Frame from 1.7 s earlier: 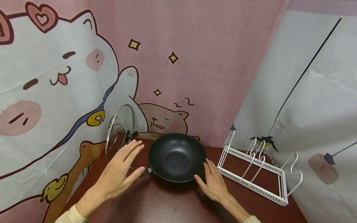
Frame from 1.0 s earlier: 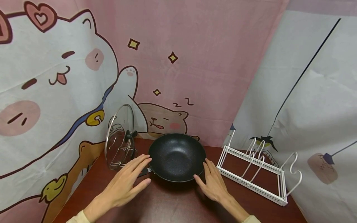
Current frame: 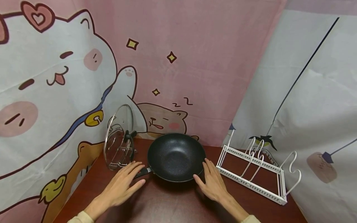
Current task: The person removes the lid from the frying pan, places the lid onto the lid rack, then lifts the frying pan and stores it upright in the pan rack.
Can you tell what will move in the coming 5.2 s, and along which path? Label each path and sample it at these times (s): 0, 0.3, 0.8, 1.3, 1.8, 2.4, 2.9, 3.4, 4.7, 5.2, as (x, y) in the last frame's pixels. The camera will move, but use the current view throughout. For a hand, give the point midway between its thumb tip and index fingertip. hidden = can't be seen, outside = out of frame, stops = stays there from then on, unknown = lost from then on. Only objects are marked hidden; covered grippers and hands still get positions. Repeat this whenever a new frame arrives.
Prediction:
left hand: (148, 174) (145, 173) (143, 173) (141, 176) (140, 176) (141, 178) (143, 181) (144, 183) (147, 191) (148, 191)

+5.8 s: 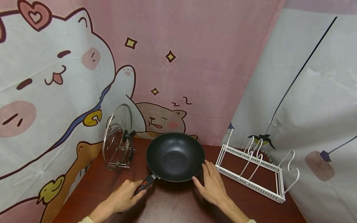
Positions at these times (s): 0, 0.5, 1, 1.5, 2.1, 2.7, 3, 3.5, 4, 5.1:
left hand: (148, 192) (150, 194) (151, 196) (154, 197) (157, 199) (160, 203) (161, 203) (163, 203) (165, 202) (170, 203)

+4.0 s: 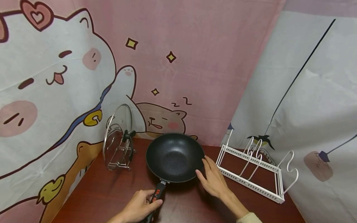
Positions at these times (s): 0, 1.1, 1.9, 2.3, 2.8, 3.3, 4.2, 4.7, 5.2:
left hand: (165, 202) (171, 203) (174, 203) (176, 202) (178, 203) (180, 204) stops
right hand: (204, 165) (200, 169) (202, 169) (203, 168) (203, 167) (204, 167) (207, 167) (204, 172) (200, 177)

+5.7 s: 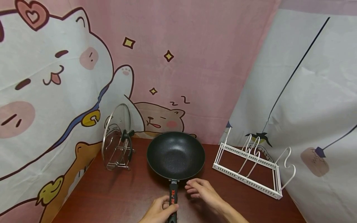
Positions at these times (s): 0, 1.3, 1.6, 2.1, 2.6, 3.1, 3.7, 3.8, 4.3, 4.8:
left hand: (181, 205) (185, 213) stops
right hand: (191, 183) (173, 185) (171, 184) (170, 182) (169, 181) (169, 182) (170, 183) stops

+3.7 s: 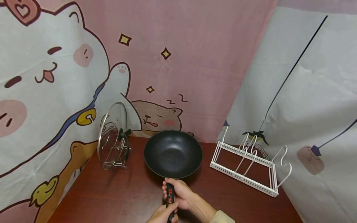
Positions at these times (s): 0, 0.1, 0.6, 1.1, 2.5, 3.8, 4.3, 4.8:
black frying pan: (173, 154) (173, 154) (173, 155) (173, 155) (172, 154) (174, 149) (175, 147) (176, 146)

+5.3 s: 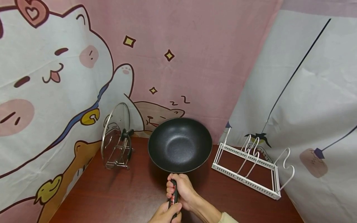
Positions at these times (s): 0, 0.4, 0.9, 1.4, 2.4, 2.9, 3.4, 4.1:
black frying pan: (180, 146) (181, 144) (182, 144) (182, 143) (183, 141) (185, 139) (185, 138) (187, 137)

